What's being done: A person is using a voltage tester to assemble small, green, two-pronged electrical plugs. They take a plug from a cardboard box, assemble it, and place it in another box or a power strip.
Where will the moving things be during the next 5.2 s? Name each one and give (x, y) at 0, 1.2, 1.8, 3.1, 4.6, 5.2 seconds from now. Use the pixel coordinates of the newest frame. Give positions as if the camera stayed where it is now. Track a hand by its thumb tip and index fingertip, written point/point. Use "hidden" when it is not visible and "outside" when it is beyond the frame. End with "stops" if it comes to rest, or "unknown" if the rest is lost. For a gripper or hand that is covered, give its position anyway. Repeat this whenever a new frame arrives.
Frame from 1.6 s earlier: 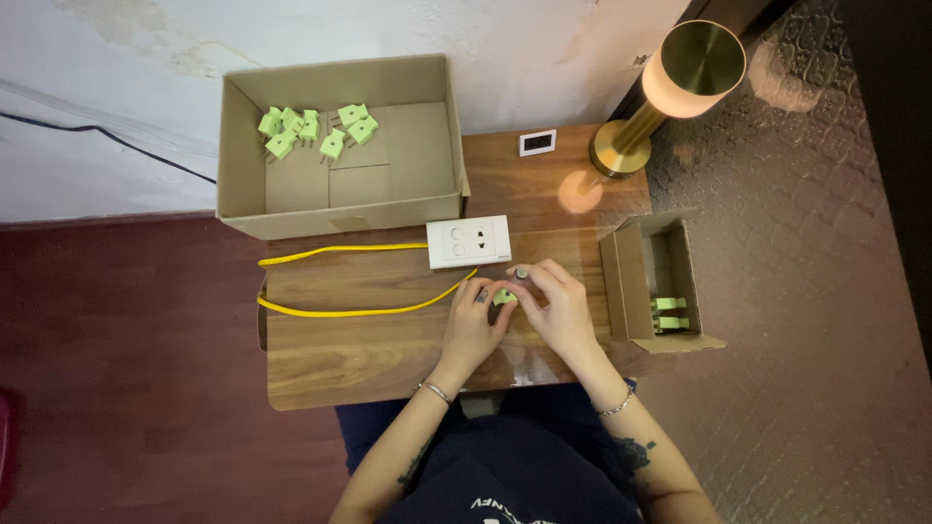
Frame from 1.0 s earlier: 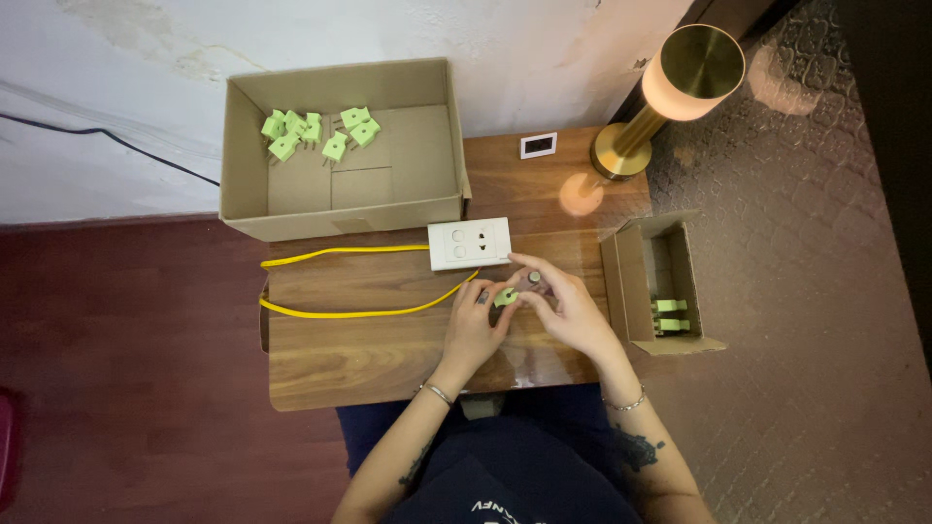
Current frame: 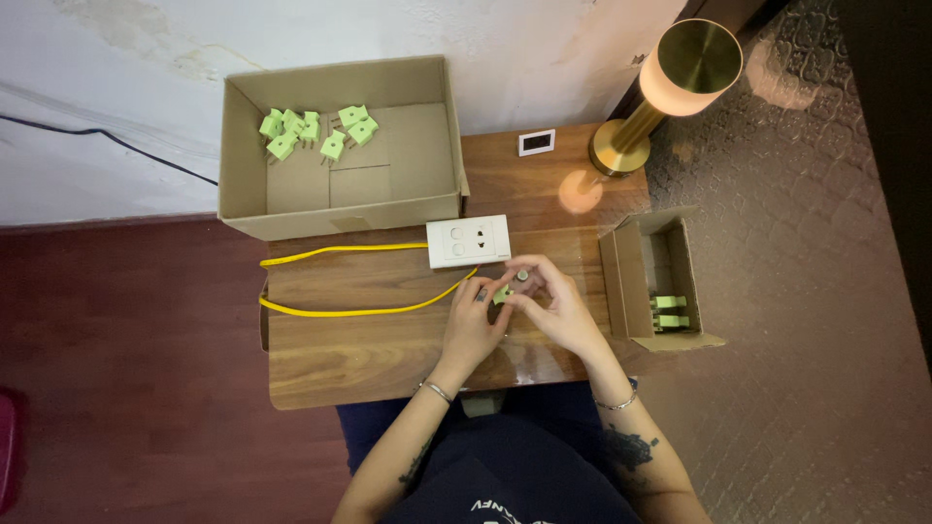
right hand: (506, 298)/(509, 261) (518, 282)/(501, 272) (505, 293)/(510, 280) (509, 296)/(503, 269) (518, 285)/(502, 270) (506, 292)/(507, 278)

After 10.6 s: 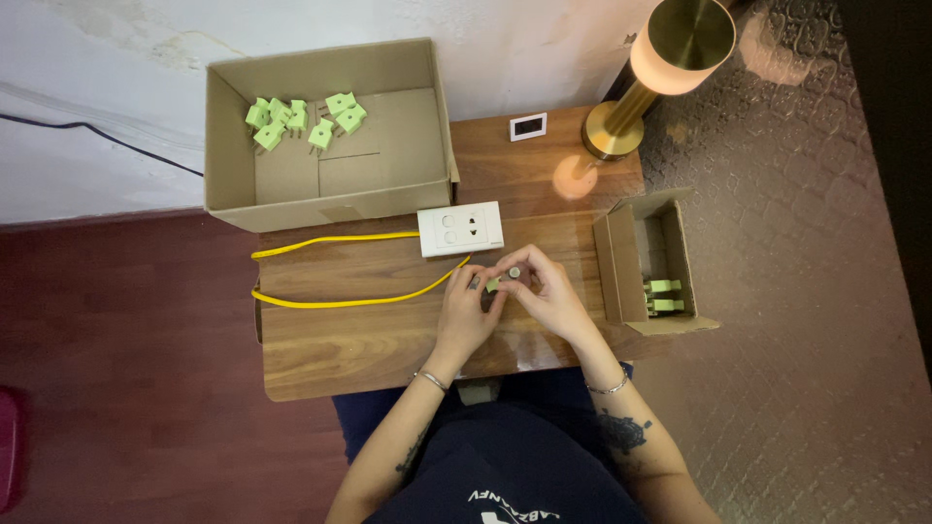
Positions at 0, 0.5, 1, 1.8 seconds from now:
voltage tester screwdriver: (511, 274) (508, 271) (511, 276) (543, 262)
right hand: (496, 285)/(501, 267) (509, 273)/(495, 260) (493, 285)/(497, 266) (533, 264)/(538, 252)

